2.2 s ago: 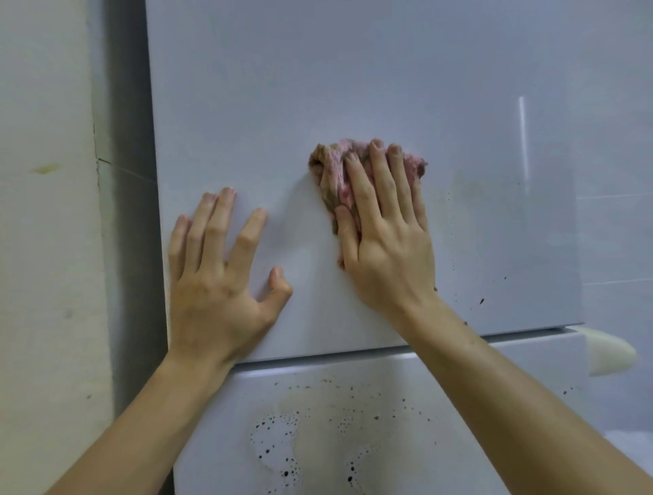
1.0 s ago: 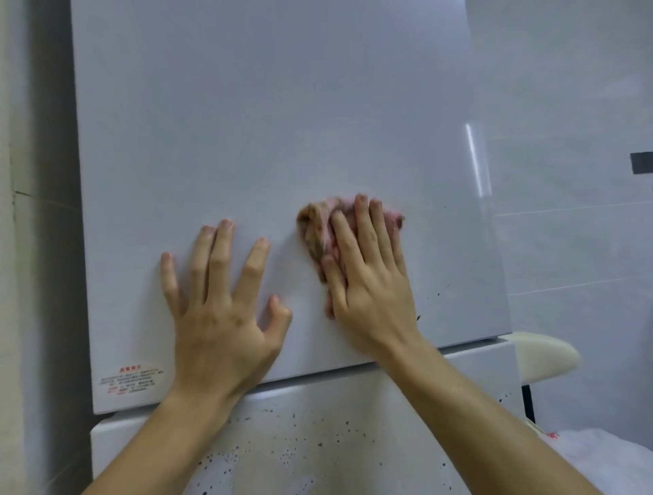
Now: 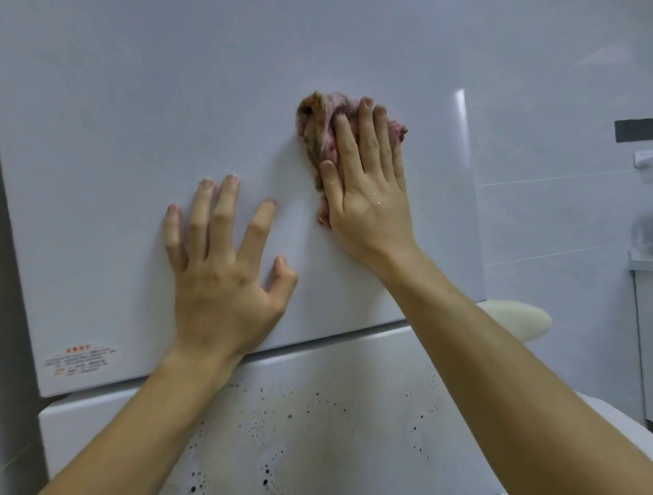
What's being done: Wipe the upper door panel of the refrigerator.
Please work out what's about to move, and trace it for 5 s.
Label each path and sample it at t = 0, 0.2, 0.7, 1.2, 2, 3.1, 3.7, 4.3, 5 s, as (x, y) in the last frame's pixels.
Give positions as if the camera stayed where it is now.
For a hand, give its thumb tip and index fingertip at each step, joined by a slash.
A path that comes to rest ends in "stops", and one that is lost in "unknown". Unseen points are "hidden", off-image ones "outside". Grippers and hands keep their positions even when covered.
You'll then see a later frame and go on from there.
pink patterned cleaning cloth: (347, 140) (370, 247) (386, 179) (420, 160) (444, 155) (468, 221) (476, 260) (450, 217) (404, 251)
left hand: (272, 251)/(257, 200) (271, 250)/(256, 199) (311, 249)/(272, 193) (313, 253)/(277, 194) (315, 253)/(280, 194) (315, 252)/(281, 192) (314, 250)/(279, 192) (315, 252)/(279, 192) (292, 258)/(262, 197)
right hand: (334, 164)/(352, 117) (356, 262)/(377, 214) (370, 198)/(392, 151) (405, 171)/(426, 131) (430, 168)/(450, 129) (458, 223)/(458, 201) (469, 255)/(470, 260) (437, 221)/(472, 192) (384, 268)/(398, 222)

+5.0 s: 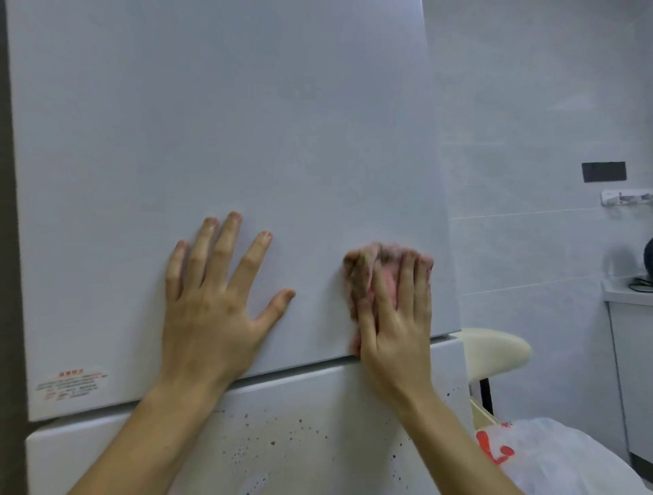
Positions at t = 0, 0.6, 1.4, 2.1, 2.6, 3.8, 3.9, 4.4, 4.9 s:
pink patterned cleaning cloth: (385, 284) (363, 193) (299, 187) (289, 176) (210, 263) (149, 289) (141, 299) (74, 320) (48, 300)
left hand: (281, 289)/(256, 232) (244, 309)/(220, 250) (211, 305)/(183, 250) (181, 305)/(174, 254) (144, 316)/(142, 261) (94, 319)/(74, 267) (88, 327)/(66, 273) outside outside
right hand: (366, 299)/(380, 257) (344, 203)/(361, 165) (280, 200)/(298, 161) (261, 186)/(283, 145) (195, 285)/(195, 237) (128, 311)/(127, 264) (123, 328)/(117, 279) (50, 355)/(50, 296) (38, 333)/(33, 273)

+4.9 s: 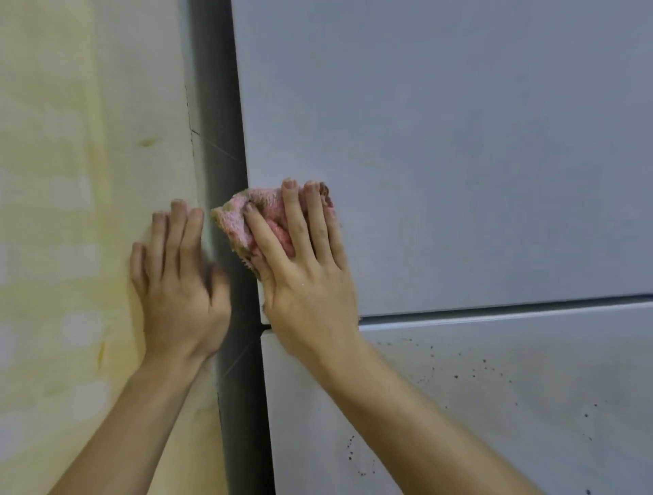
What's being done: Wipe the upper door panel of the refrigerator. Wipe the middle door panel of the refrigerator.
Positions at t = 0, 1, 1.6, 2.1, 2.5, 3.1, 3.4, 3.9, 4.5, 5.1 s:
pink patterned cleaning cloth: (273, 227) (591, 231) (642, 256) (504, 286) (424, 340) (301, 423) (296, 379) (309, 423) (316, 486) (339, 438)
left hand: (214, 263)/(190, 209) (359, 278)/(343, 231) (306, 296)/(306, 250) (287, 323)/(287, 278) (218, 360)/(204, 312) (218, 370)/(198, 325) (218, 371)/(197, 330) (217, 373)/(196, 331) (218, 378)/(197, 335) (280, 430)/(281, 369)
right hand: (267, 253)/(264, 202) (577, 244)/(611, 195) (626, 268)/outside (489, 307)/(517, 269) unknown

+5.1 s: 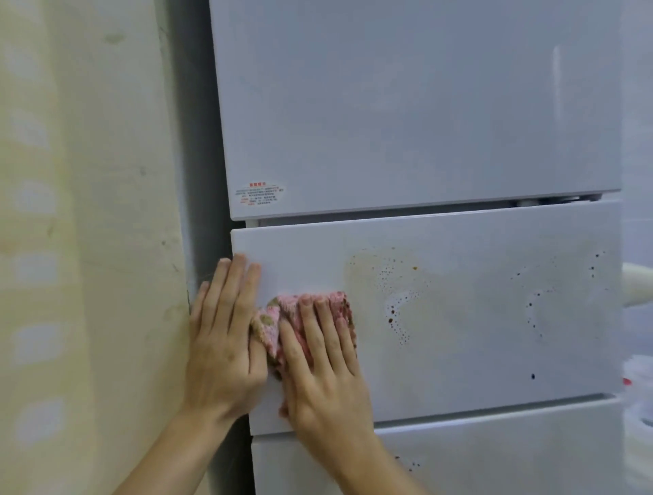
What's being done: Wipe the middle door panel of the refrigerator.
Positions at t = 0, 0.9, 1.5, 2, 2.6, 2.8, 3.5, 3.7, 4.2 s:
pink patterned cleaning cloth: (306, 333) (319, 364) (352, 357) (377, 286) (377, 250) (383, 333) (420, 286) (424, 355) (451, 251)
left hand: (249, 323)/(249, 263) (255, 329)/(247, 275) (282, 323)/(267, 276) (306, 326)/(285, 278) (309, 325)/(303, 278) (309, 326)/(302, 278) (327, 326)/(323, 278) (328, 328)/(323, 278) (353, 326)/(348, 275)
right hand: (291, 366)/(290, 312) (301, 416)/(306, 345) (341, 380)/(339, 335) (356, 314)/(373, 269) (366, 267)/(374, 223) (375, 348)/(374, 306) (404, 307)/(425, 266) (412, 372)/(420, 328) (445, 269)/(454, 231)

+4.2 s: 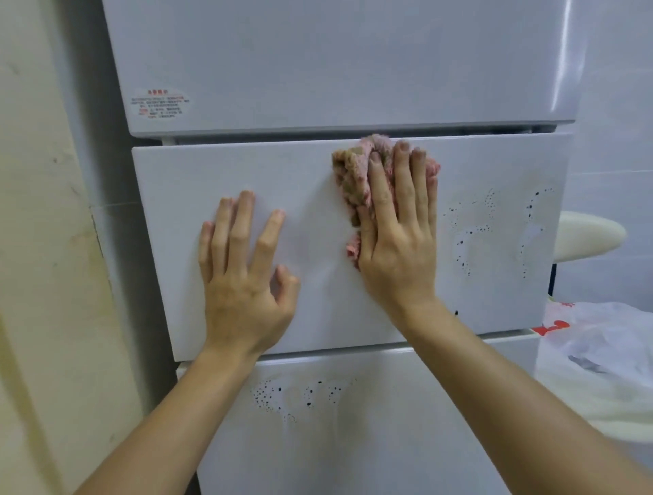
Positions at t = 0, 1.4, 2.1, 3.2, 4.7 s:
pink patterned cleaning cloth: (382, 182) (435, 206) (444, 246) (511, 219) (546, 241)
left hand: (276, 259)/(270, 205) (332, 249)/(328, 198) (351, 247)/(341, 199) (367, 255)/(361, 207) (378, 257)/(366, 208)
right hand: (373, 201)/(387, 160) (413, 235)/(444, 182) (434, 263)/(446, 222) (494, 235)/(516, 193) (532, 248)/(541, 245)

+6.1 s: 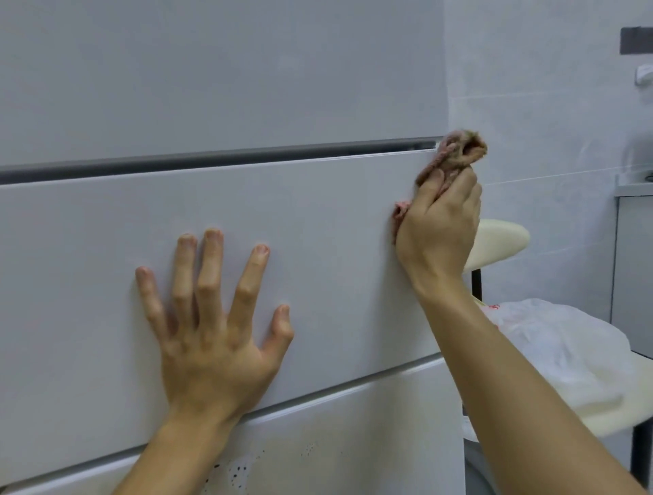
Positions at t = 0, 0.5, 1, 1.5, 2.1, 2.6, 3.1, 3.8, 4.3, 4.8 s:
pink patterned cleaning cloth: (444, 171) (447, 279) (408, 304) (386, 190) (382, 228) (315, 333) (241, 309) (197, 245) (163, 265) (120, 369)
left hand: (270, 297)/(248, 245) (269, 297)/(246, 245) (270, 298)/(247, 245) (257, 306)/(247, 247) (246, 309)/(240, 248) (230, 324)/(228, 266) (130, 330)/(123, 271) (74, 341)/(60, 280) (54, 365)/(31, 296) outside
right hand: (444, 172)/(449, 169) (440, 284)/(444, 281) (394, 311)/(418, 272) (368, 205)/(389, 167) (364, 239)/(382, 198) (293, 350)/(299, 302) (223, 332)/(222, 280) (174, 263)/(182, 212) (145, 313)/(153, 226) (115, 403)/(85, 342)

